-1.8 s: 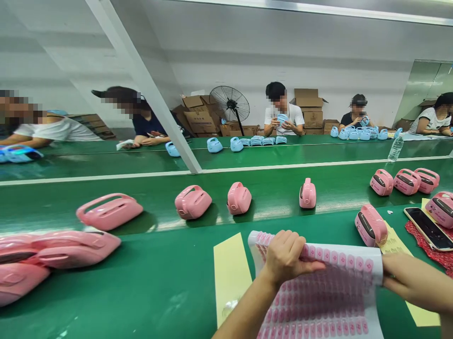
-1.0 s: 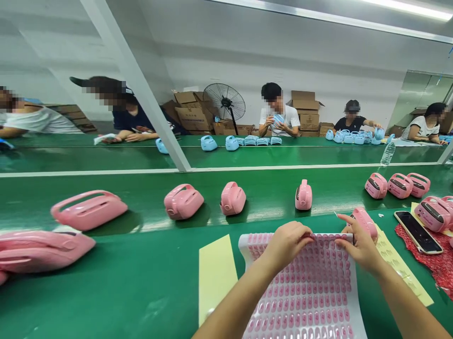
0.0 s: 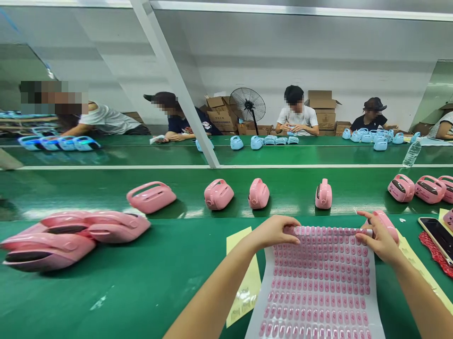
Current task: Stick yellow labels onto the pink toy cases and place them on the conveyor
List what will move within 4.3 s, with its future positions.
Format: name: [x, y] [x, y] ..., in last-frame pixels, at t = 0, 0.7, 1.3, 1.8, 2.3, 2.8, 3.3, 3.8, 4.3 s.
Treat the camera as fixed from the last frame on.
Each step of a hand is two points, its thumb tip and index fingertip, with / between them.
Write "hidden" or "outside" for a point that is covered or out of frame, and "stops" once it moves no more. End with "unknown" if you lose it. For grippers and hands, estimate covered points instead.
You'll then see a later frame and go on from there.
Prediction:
yellow label sheet: [242, 275] [242, 275] [242, 275] [242, 275] [242, 275] [242, 275] [239, 283] [226, 278] [319, 293]
pink toy case: [382, 228] [382, 228] [382, 228] [377, 230] [374, 226] [359, 223] [366, 228] [371, 228] [368, 230]
left hand: [300, 244]/[300, 232] [294, 236]/[292, 213] [237, 322]/[239, 289] [241, 311]/[246, 292] [238, 300]/[236, 272] [236, 295]/[242, 276] [246, 300]/[243, 265] [230, 292]/[227, 274] [319, 301]/[317, 259]
right hand: [356, 234]/[355, 215] [349, 231]/[354, 215] [346, 228]/[348, 209] [383, 223]/[388, 210] [384, 214]/[388, 205] [369, 209]/[373, 198] [378, 211]/[383, 198] [383, 212]/[388, 198] [381, 213]/[384, 200]

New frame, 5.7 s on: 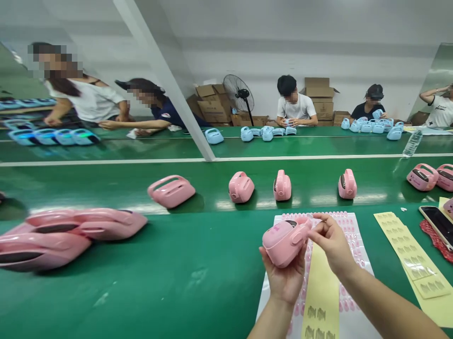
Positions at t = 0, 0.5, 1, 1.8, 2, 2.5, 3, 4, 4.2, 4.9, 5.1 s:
yellow label sheet: [322, 297] [322, 297] [322, 297] [322, 297] [322, 297] [322, 297] [322, 297] [322, 297] [322, 297] [326, 262] [321, 258]
pink toy case: [285, 241] [282, 247] [286, 245] [300, 243] [307, 244] [326, 251] [330, 255] [335, 259] [328, 247] [344, 178] [344, 178]
pink toy case: [347, 185] [347, 185] [347, 185] [347, 185] [347, 185] [347, 185] [347, 185] [347, 185] [347, 185] [368, 184] [371, 183]
left hand: [260, 250]/[291, 228] [263, 251]/[293, 231] [263, 250]/[294, 232] [274, 251]/[294, 237] [288, 265]/[294, 233] [326, 276]/[316, 235] [330, 277]/[321, 236] [331, 291]/[322, 245] [317, 282]/[301, 232] [325, 272]/[327, 260] [327, 272]/[329, 256]
right hand: [311, 228]/[315, 215] [300, 234]/[309, 226] [300, 239]/[300, 225] [321, 217]/[318, 208] [344, 212]/[340, 201] [329, 230]/[329, 219] [328, 242]/[329, 231] [328, 232]/[324, 215] [329, 229]/[325, 216] [352, 174]/[360, 164] [381, 179]/[390, 174]

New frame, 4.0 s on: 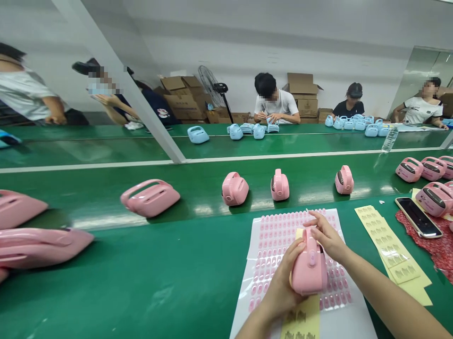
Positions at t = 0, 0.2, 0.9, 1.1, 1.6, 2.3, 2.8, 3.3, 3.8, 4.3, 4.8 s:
yellow label sheet: [302, 306] [302, 306] [308, 263] [301, 261] [294, 300] stops
pink toy case: [309, 265] [302, 254] [321, 179] stops
pink toy case: [344, 180] [344, 180] [351, 182] [353, 182] [292, 262] [260, 251] [254, 255] [260, 253] [269, 248] [302, 260] [304, 259]
left hand: [313, 294]/[303, 247] [296, 287]/[282, 236] [308, 274]/[310, 261] [310, 274]/[312, 257] [278, 288]/[289, 244] [245, 256]/[270, 233] [245, 259]/[269, 232] [245, 257]/[270, 233] [255, 252]/[267, 231] [310, 281]/[299, 237] [310, 283]/[300, 238]
right hand: [309, 233]/[306, 216] [311, 230]/[307, 217] [334, 172]/[342, 162] [362, 176]/[370, 171] [311, 228]/[309, 212] [294, 231]/[300, 218] [280, 237]/[291, 231] [280, 243]/[288, 223] [323, 210]/[322, 198] [300, 241]/[299, 223] [306, 246]/[304, 231]

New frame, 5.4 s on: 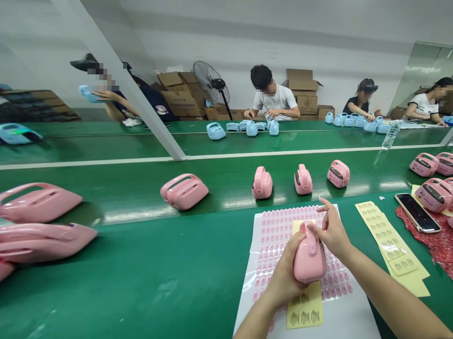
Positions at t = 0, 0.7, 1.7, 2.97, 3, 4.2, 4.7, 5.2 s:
yellow label sheet: [305, 285] [305, 285] [305, 285] [305, 285] [305, 285] hidden [302, 253] [304, 290]
pink toy case: [309, 255] [274, 240] [289, 253] [285, 256] [284, 256] [378, 166] [381, 170] [381, 170]
pink toy case: [303, 180] [303, 180] [303, 180] [303, 180] [303, 180] [303, 180] [319, 173] [295, 232]
left hand: [312, 277]/[303, 235] [264, 236]/[274, 224] [284, 238]/[282, 226] [277, 235]/[283, 225] [276, 234]/[283, 225] unknown
right hand: [312, 222]/[319, 200] [313, 286]/[309, 292] [299, 250]/[303, 250] [293, 230]/[294, 235] [298, 223]/[296, 226] [380, 166]/[384, 164] [324, 170]/[327, 167] [315, 208]/[306, 208]

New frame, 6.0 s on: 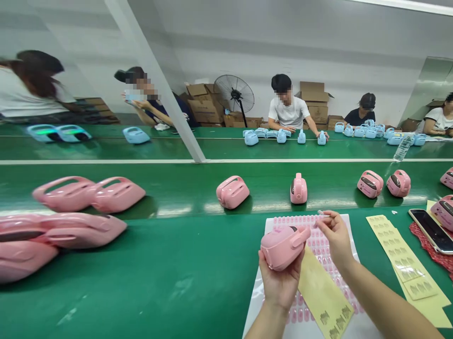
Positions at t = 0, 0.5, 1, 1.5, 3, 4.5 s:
pink toy case: [285, 246] [277, 248] [276, 249] [277, 252] [286, 245] [314, 256]
left hand: [266, 250]/[285, 233] [260, 253]/[282, 235] [261, 253]/[279, 237] [261, 254]/[279, 237] [264, 247]/[276, 230] [316, 280]/[308, 237]
right hand: [318, 222]/[323, 215] [291, 237]/[297, 227] [292, 244]/[288, 239] [291, 246]/[292, 234] [327, 217]/[324, 204] [324, 235]/[327, 214]

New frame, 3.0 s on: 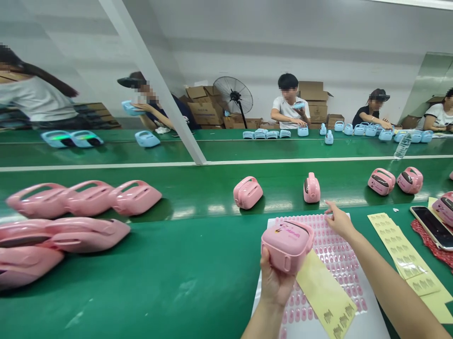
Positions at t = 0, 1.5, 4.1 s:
pink toy case: [287, 245] [315, 255] [303, 260]
left hand: [266, 248]/[277, 231] [318, 279]/[309, 237] [290, 240]/[292, 231]
right hand: [328, 216]/[325, 203] [325, 234]/[328, 214] [304, 257]/[311, 258]

